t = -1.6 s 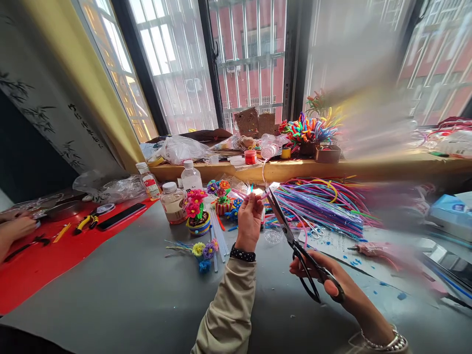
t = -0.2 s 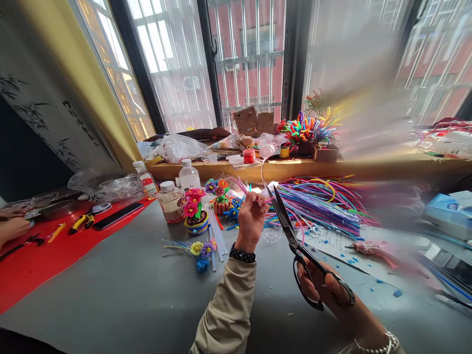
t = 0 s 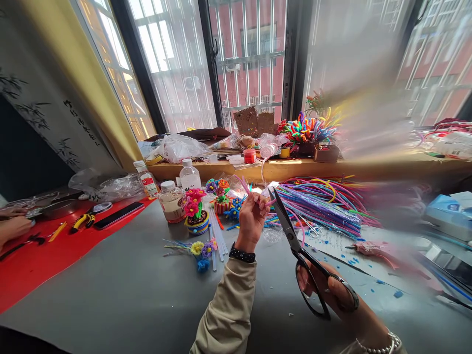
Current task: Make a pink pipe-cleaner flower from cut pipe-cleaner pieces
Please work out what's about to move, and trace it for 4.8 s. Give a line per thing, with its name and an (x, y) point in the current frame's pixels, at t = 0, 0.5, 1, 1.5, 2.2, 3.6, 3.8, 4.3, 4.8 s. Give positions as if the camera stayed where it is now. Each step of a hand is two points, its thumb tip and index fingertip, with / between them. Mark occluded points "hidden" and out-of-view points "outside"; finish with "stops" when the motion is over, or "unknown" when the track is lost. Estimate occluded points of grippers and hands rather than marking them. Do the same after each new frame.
pink pipe cleaner: (260, 199) (262, 202) (263, 205) (263, 206) (264, 208) (273, 210) (272, 209) (272, 210) (275, 212)
left hand: (254, 192)/(257, 202) (258, 194)/(259, 204) (256, 195)/(255, 203) (254, 194)/(257, 200) (261, 194)/(261, 203) (275, 200)/(274, 209) stops
right hand: (332, 283)/(305, 285) (333, 287)/(303, 280) (333, 295)/(311, 294) (328, 297)/(309, 291) (336, 294)/(310, 292) (339, 295)/(311, 293) (338, 294)/(314, 294) (332, 296)/(312, 296) (340, 302)/(312, 293)

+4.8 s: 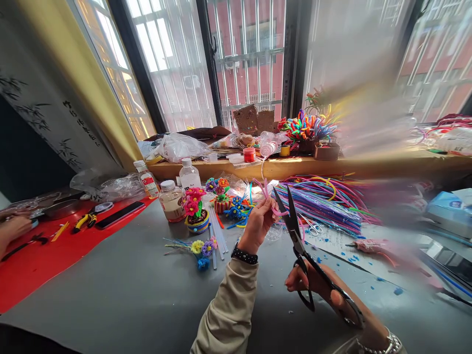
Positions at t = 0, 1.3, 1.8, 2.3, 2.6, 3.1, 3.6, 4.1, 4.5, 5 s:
large black scissors: (301, 252) (311, 207) (309, 201) stops
pink pipe cleaner: (274, 210) (270, 198) (273, 196) (281, 215) (278, 215) (277, 216) (278, 215) (282, 212) (285, 214) (289, 216)
left hand: (272, 197)/(272, 206) (263, 198)/(264, 194) (270, 198)/(272, 197) (285, 207)/(287, 211) (280, 204)/(282, 209) (275, 201)/(277, 206) (268, 198)/(267, 200) (268, 198)/(266, 200) (272, 199)/(271, 204) (278, 216)/(278, 212)
right hand: (339, 299)/(311, 290) (307, 218)/(310, 225) (311, 208)/(311, 208) (286, 220)/(283, 222) (285, 221)/(281, 224) (284, 222)/(280, 228) (288, 221)/(286, 228) (295, 218)/(292, 223) (299, 218)/(295, 220) (310, 215)/(307, 215)

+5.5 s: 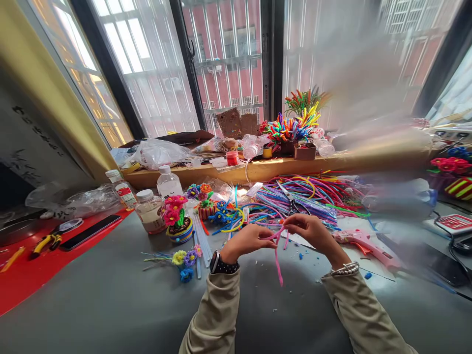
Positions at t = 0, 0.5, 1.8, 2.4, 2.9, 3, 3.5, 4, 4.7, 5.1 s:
pink pipe cleaner: (277, 239) (278, 245) (269, 207) (269, 202) (267, 219) (267, 221) (271, 181) (266, 206) (270, 214) (270, 233)
left hand: (279, 248)/(281, 245) (267, 217)/(269, 216) (258, 204)/(252, 219) (254, 203)/(256, 217) (252, 201)/(258, 214) (252, 201)/(258, 214) (256, 203)/(255, 200) (250, 202)/(256, 204) (258, 204)/(261, 206) (265, 208)/(268, 210)
right hand: (284, 227)/(283, 227) (285, 234)/(282, 235) (283, 223)/(287, 229) (291, 214)/(293, 218) (281, 231)/(281, 224) (284, 226)/(283, 222) (296, 209)/(296, 209) (298, 213)/(291, 209) (303, 206)/(297, 210) (286, 215)/(281, 219)

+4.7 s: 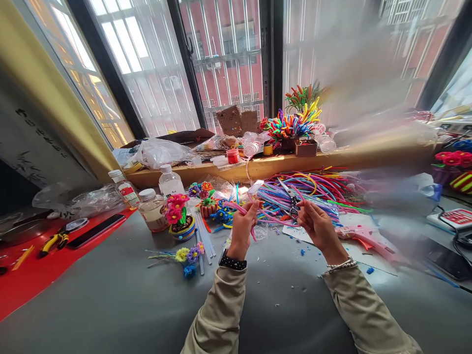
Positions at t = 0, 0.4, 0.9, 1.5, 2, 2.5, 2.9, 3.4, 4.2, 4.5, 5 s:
pink pipe cleaner: (271, 211) (271, 230) (270, 236) (268, 235) (268, 230) (266, 230) (265, 220) (265, 216) (265, 212) (263, 215) (262, 214)
left hand: (259, 202)/(262, 204) (266, 205)/(269, 208) (272, 208)/(271, 206) (260, 201)/(262, 207) (265, 204)/(265, 207) (272, 208)/(277, 207) (272, 208)/(273, 216) (267, 206)/(268, 212) (274, 210)/(277, 215) (263, 205)/(266, 213) (252, 201)/(254, 208)
right hand: (304, 203)/(297, 207) (287, 212)/(282, 216) (281, 213)/(278, 219) (284, 212)/(280, 217) (282, 215)/(277, 216) (278, 218)/(275, 219) (272, 223)/(271, 226) (272, 220)/(268, 232) (272, 221)/(272, 233) (275, 219)/(275, 235) (278, 219)/(275, 229)

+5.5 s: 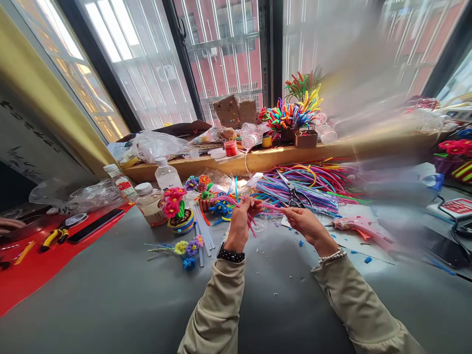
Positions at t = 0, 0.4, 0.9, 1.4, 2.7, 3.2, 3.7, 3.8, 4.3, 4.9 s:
large black scissors: (291, 192) (291, 192) (291, 192) (291, 192) (291, 192) (291, 192) (290, 194) (290, 193) (290, 185) (282, 197)
pink pipe cleaner: (263, 206) (264, 210) (258, 222) (272, 222) (270, 215) (265, 200) (252, 193) (252, 192) (248, 188) (245, 189)
left hand: (254, 194)/(253, 205) (251, 193)/(253, 204) (251, 195)/(257, 194) (277, 217)/(285, 218) (282, 219)/(284, 220) (266, 204)/(271, 211) (252, 196)/(258, 199) (252, 195)/(256, 197) (250, 195)/(255, 196) (247, 195)/(251, 197)
right hand: (281, 209)/(281, 215) (285, 207)/(286, 213) (285, 211)/(283, 213) (292, 209)/(291, 211) (294, 190)/(290, 191) (303, 189)/(300, 188) (294, 203)/(294, 201) (294, 202)/(294, 201) (303, 194)/(297, 195) (294, 212)/(286, 208)

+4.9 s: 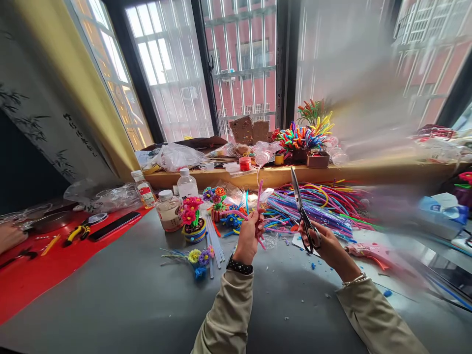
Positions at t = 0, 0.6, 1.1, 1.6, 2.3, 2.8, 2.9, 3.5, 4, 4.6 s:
large black scissors: (302, 213) (299, 221) (294, 222) (292, 223) (309, 220) (301, 220) (299, 221) (314, 219) (308, 221) (309, 221)
pink pipe cleaner: (259, 204) (259, 204) (260, 205) (261, 204) (269, 207) (268, 204) (269, 206) (275, 204) (262, 203) (267, 203)
left hand: (261, 209)/(264, 211) (259, 210)/(263, 212) (261, 211)/(265, 212) (263, 212)/(267, 213) (268, 211)/(271, 216) (266, 211)/(270, 215) (268, 211)/(273, 215) (271, 213)/(277, 215) (259, 207)/(265, 211) (263, 208)/(268, 214)
right hand: (307, 231)/(299, 226) (304, 239)/(292, 239) (311, 250)/(291, 248) (323, 247)/(298, 254) (339, 243)/(314, 249) (322, 254)/(298, 249) (318, 253)/(292, 244) (349, 243)/(303, 242) (332, 246)/(313, 251) (336, 247)/(313, 253)

